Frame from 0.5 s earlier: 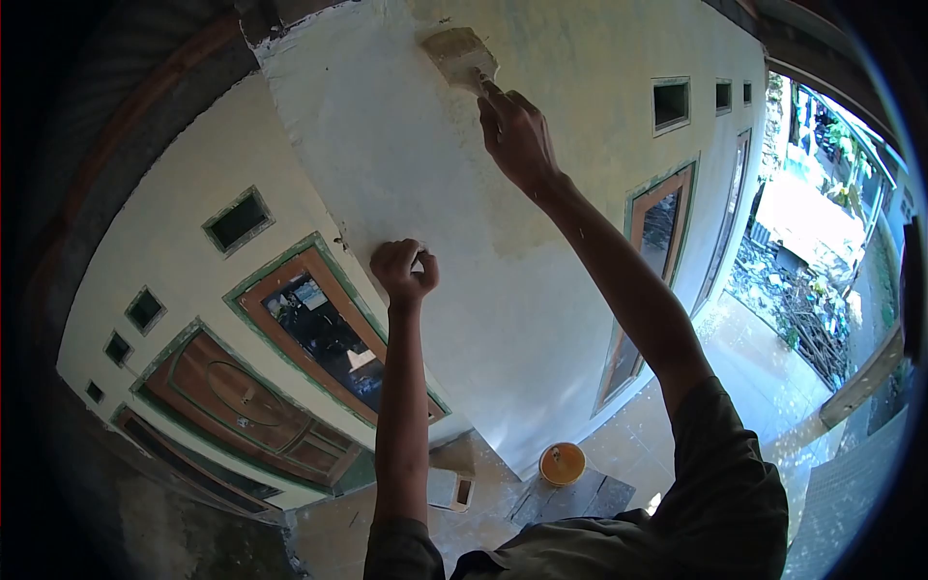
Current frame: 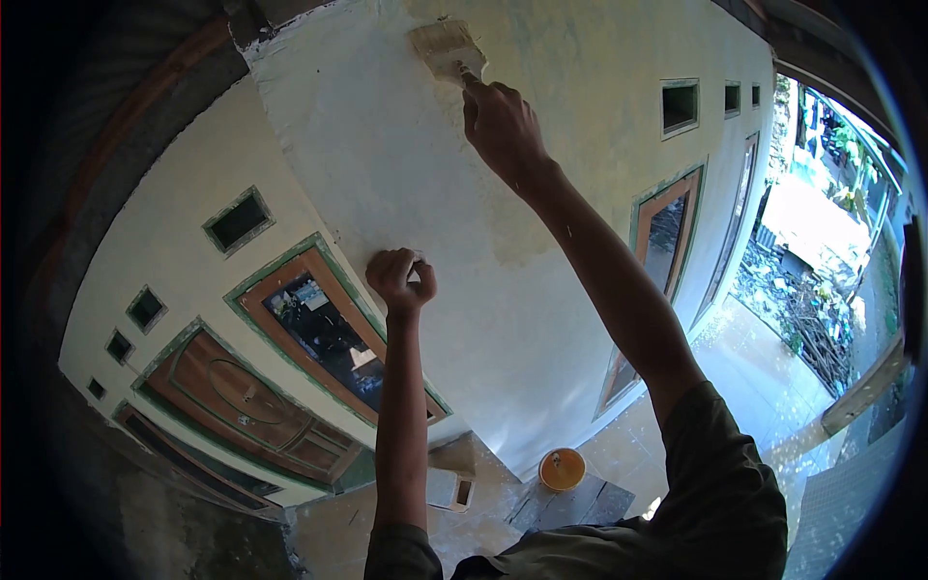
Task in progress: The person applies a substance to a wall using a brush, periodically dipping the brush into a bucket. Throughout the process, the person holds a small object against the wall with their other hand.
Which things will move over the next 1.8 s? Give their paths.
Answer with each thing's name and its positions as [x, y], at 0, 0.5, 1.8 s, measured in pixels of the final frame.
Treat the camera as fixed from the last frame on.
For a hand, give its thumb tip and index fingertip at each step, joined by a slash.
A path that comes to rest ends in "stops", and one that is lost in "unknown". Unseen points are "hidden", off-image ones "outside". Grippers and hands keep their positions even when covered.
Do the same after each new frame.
wide paint brush: [454, 57] [490, 181] [476, 54]
right hand: [471, 101]/[468, 81] [520, 225]/[510, 198] [506, 71]/[499, 52]

